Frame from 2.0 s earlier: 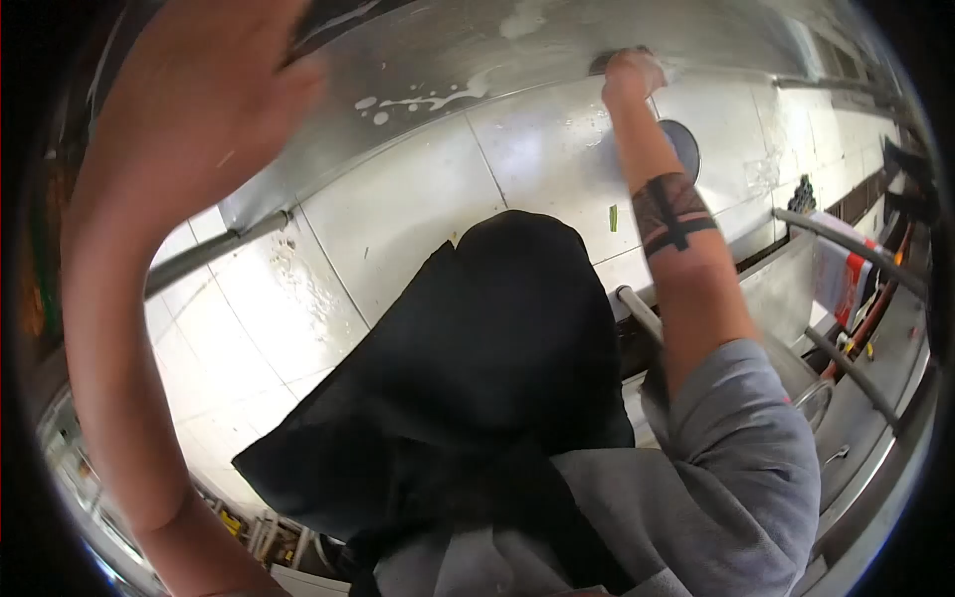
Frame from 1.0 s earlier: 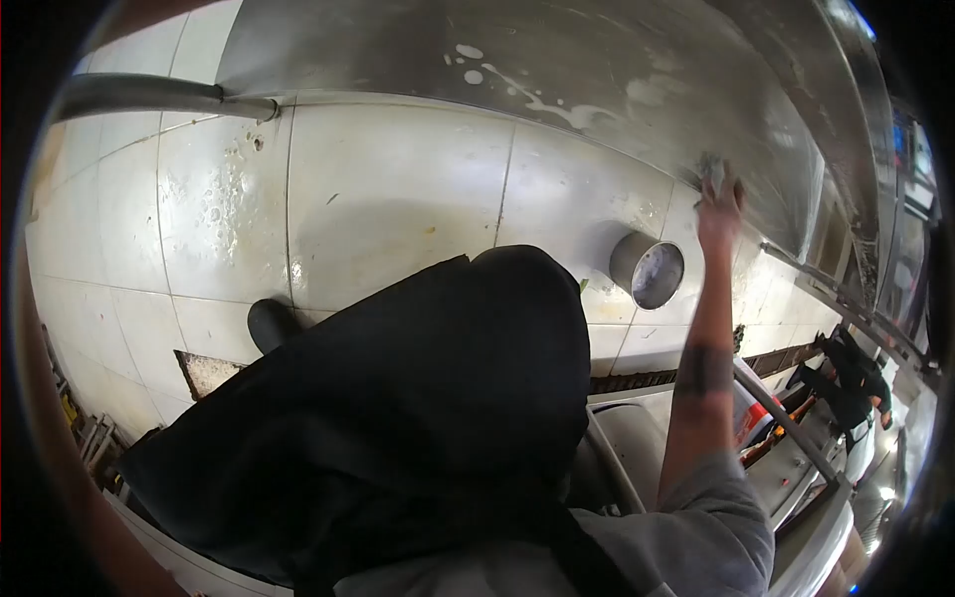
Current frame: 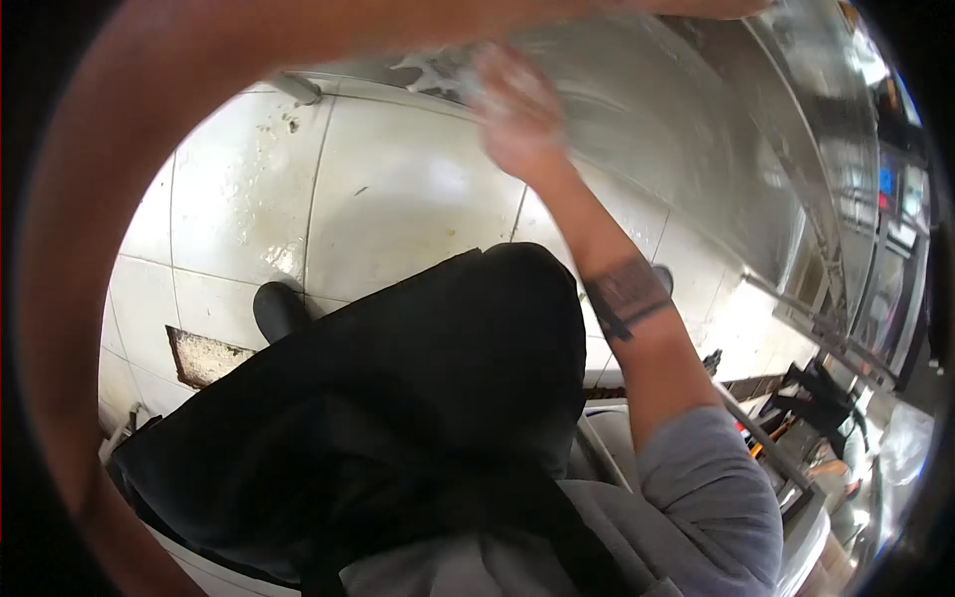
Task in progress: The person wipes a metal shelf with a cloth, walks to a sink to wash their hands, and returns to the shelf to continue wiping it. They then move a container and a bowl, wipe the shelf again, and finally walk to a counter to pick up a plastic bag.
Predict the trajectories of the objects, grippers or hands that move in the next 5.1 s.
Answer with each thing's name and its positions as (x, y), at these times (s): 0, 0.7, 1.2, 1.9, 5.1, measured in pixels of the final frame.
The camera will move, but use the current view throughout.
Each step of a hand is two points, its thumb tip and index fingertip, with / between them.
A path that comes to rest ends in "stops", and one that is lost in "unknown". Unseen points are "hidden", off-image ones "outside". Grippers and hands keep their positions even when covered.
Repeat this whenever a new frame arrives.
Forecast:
soapy scouring cloth: (505, 59) outside (466, 33) (296, 62) outside

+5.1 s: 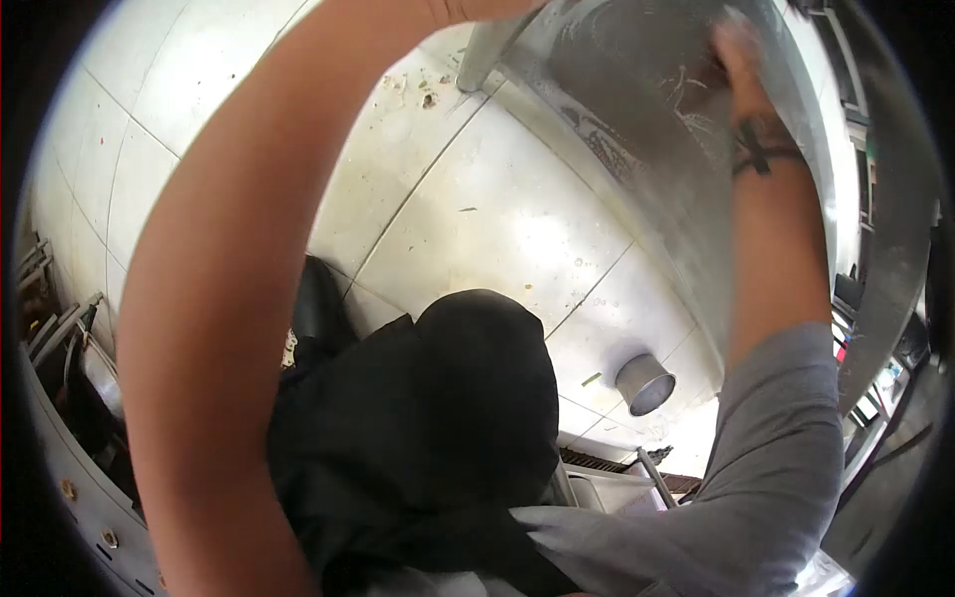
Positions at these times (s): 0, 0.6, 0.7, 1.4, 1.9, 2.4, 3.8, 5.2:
soapy scouring cloth: (731, 30) (752, 246) (741, 269) (662, 388) hidden hidden hidden hidden
right hand: (696, 3)/outside (728, 241)/(741, 221) (734, 196)/(734, 189) (666, 387)/(672, 392) (664, 368)/(643, 377) (699, 398)/(701, 395) unknown

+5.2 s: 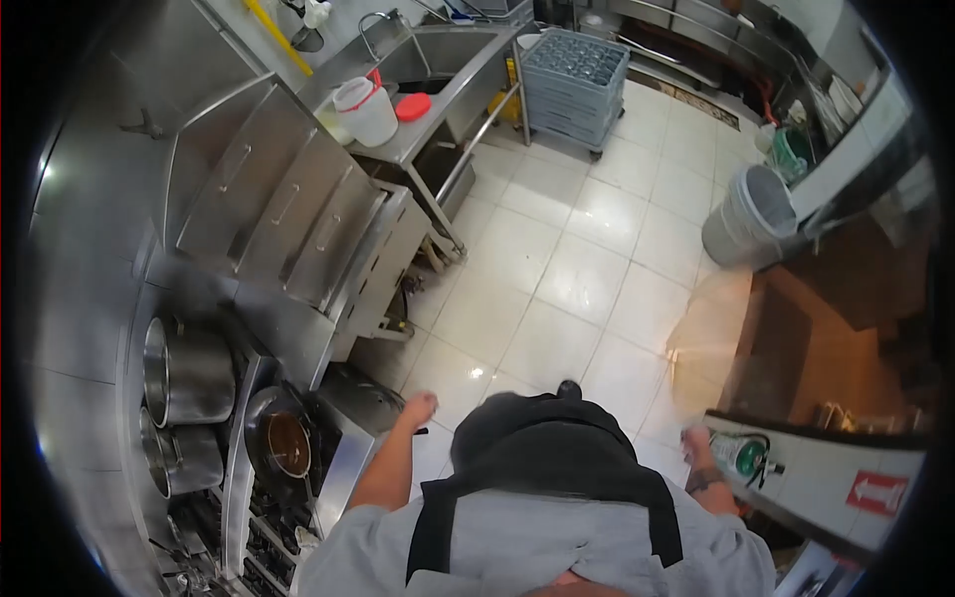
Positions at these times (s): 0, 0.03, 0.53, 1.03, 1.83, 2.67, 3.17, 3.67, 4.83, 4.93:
left hand: (435, 397)/(437, 399) (437, 405)/(437, 406) (463, 315)/(459, 319) (470, 93)/(470, 93) (383, 36)/(371, 41) (382, 42)/(387, 41) (390, 37)/(385, 46) (389, 43)/(389, 47) (446, 58)/(443, 58) (453, 61)/(446, 59)
right hand: (683, 433)/(684, 440) (689, 404)/(691, 409) (679, 240)/(683, 242) (656, 144)/(658, 148) (473, 20)/(475, 23) (385, 41)/(383, 43) (389, 52)/(387, 54) (397, 49)/(390, 51) (457, 60)/(454, 63) (465, 57)/(463, 60)

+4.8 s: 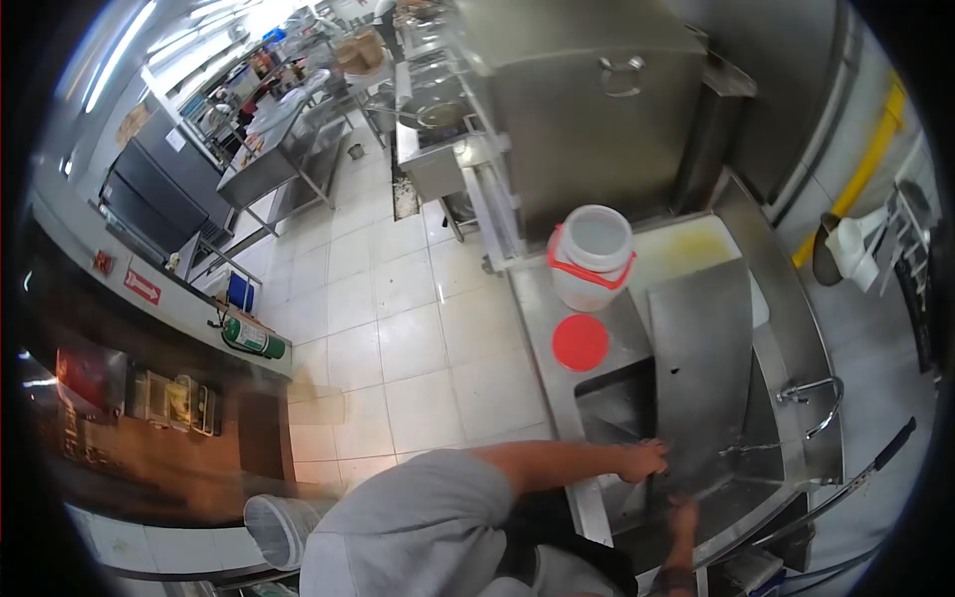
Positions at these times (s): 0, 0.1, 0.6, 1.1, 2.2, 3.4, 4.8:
left hand: (645, 469)/(656, 468) (603, 456)/(621, 453) (353, 379)/(362, 376) (274, 397)/(274, 400) (262, 225)/(263, 229) (282, 159)/(283, 161) (309, 152)/(310, 153)
right hand: (679, 508)/(684, 503) (658, 514)/(659, 509) (591, 525)/(590, 530) (459, 313)/(459, 317) (375, 192)/(376, 194) (340, 111)/(338, 113) (295, 159)/(295, 162)

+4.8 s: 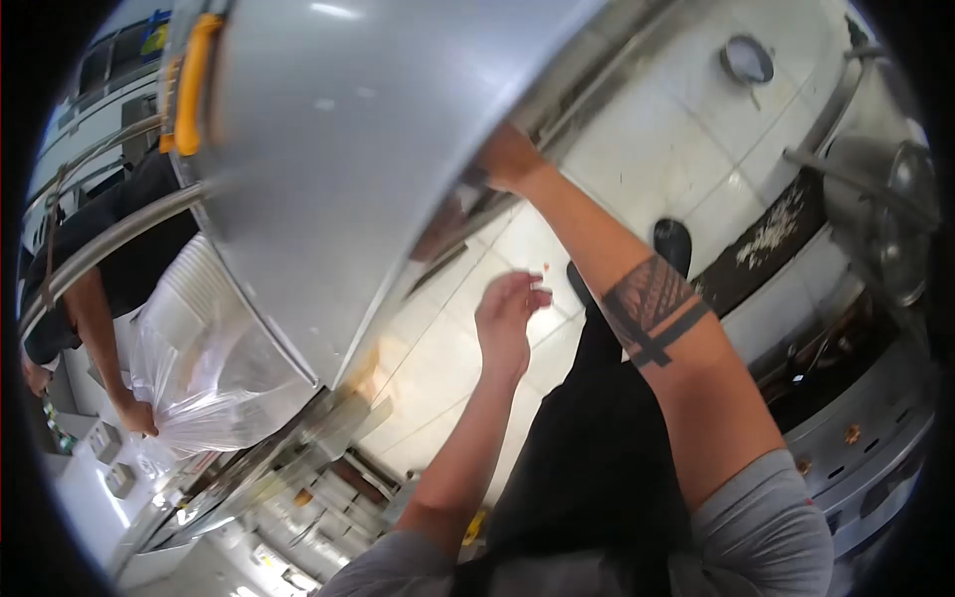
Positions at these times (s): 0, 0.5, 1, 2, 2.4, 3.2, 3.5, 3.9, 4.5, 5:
clear food container with green lid: hidden (477, 192) (599, 308) hidden hidden hidden hidden hidden hidden hidden
cream funnel-shaped bowl with black center: hidden hidden hidden hidden hidden hidden hidden (406, 75) (336, 109) (452, 106)
left hand: (525, 287)/(528, 274) (459, 295)/(453, 266) (506, 391)/(508, 320) unknown
right hand: (454, 148)/(455, 138) (500, 153)/(498, 143) (683, 325)/(683, 316) unknown

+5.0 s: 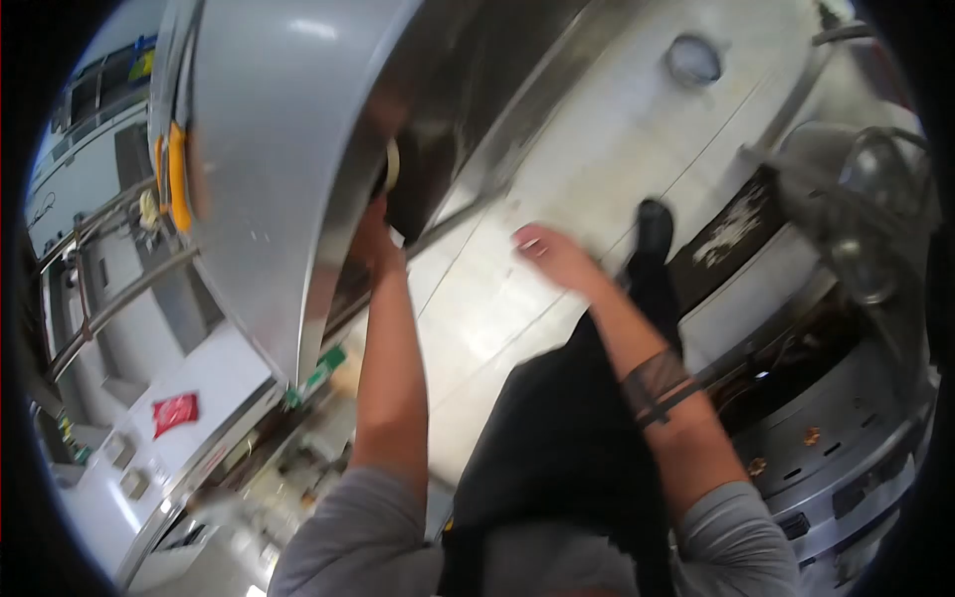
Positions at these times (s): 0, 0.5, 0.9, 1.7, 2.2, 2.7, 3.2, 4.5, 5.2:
cream funnel-shaped bowl with black center: (388, 164) (602, 298) hidden hidden hidden hidden hidden hidden hidden
red plastic bag with blue cloth: (313, 83) (313, 83) (313, 83) (313, 83) (313, 83) (313, 83) (307, 83) (309, 74) (533, 217)
left hand: (361, 202)/(365, 198) (499, 313)/(508, 317) unknown
right hand: (522, 251)/(522, 236) (679, 347)/(677, 255) unknown

